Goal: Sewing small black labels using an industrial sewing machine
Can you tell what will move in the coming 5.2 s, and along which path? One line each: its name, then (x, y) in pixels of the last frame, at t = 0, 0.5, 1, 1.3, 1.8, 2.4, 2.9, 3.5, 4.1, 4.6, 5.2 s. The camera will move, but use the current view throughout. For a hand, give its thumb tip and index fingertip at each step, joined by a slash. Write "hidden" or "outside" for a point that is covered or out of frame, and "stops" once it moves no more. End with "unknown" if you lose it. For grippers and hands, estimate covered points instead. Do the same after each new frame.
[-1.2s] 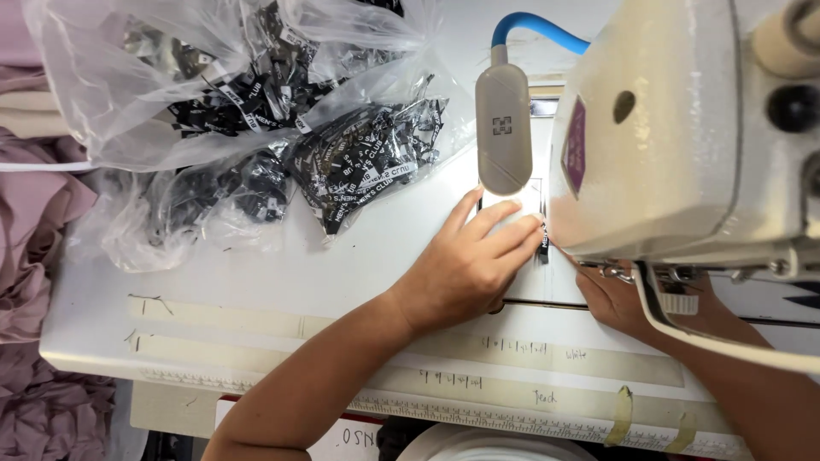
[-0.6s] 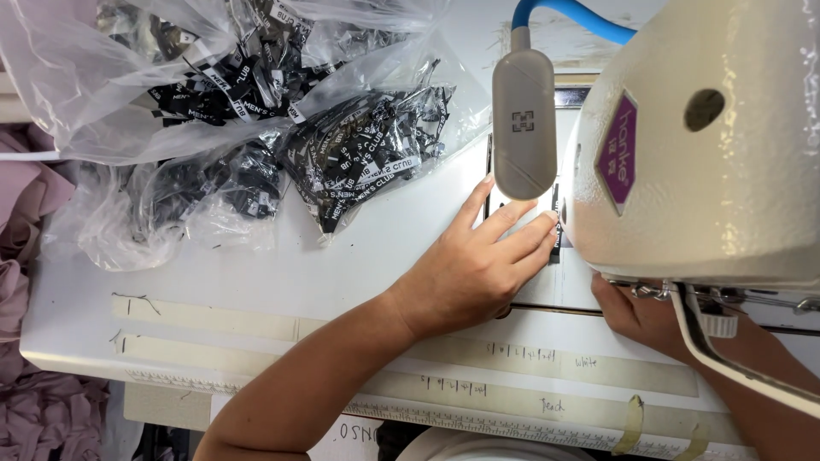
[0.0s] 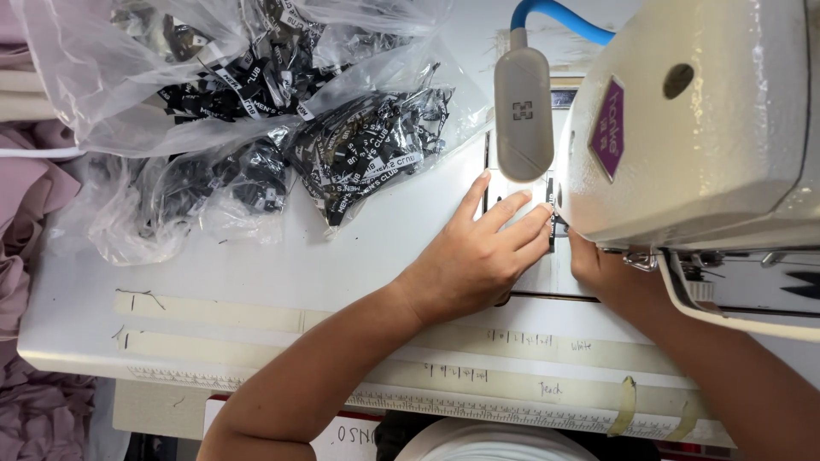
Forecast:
left hand: (524, 241)/(541, 231) (524, 241)/(537, 235) (528, 244)/(541, 235) (524, 241)/(533, 239) (529, 239)/(537, 237) (534, 238)/(539, 233) (534, 235)/(542, 231) (534, 233)/(539, 233) (535, 240)/(539, 238) (542, 242)/(546, 239) (542, 244)/(547, 239)
right hand: (616, 251)/(621, 225) (567, 211)/(573, 191) (575, 232)/(581, 219) (597, 226)/(603, 211) (603, 249)/(594, 231) (602, 253)/(580, 227) (598, 256)/(578, 227) (591, 263)/(576, 231) (598, 267)/(575, 238) (600, 274)/(583, 240) (601, 260)/(586, 236)

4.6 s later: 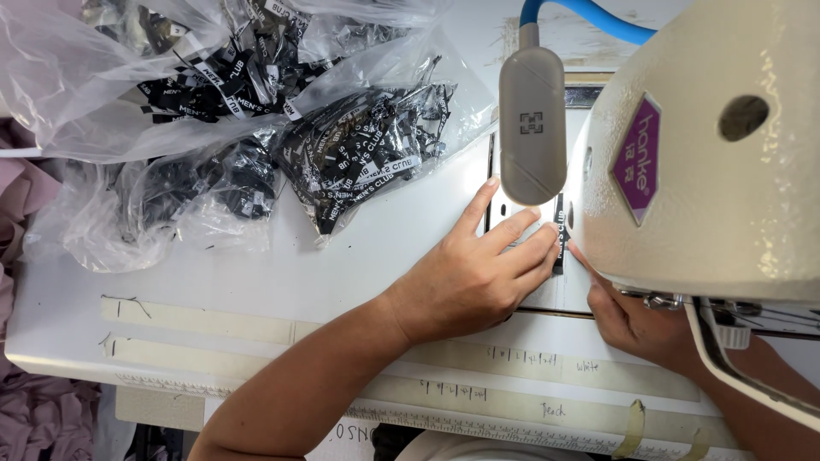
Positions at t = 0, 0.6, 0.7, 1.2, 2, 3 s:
left hand: (540, 253)/(545, 248) (541, 254)/(547, 248) (541, 253)/(546, 248) (539, 243)/(545, 237) (540, 242)/(553, 232) (541, 256)/(557, 240)

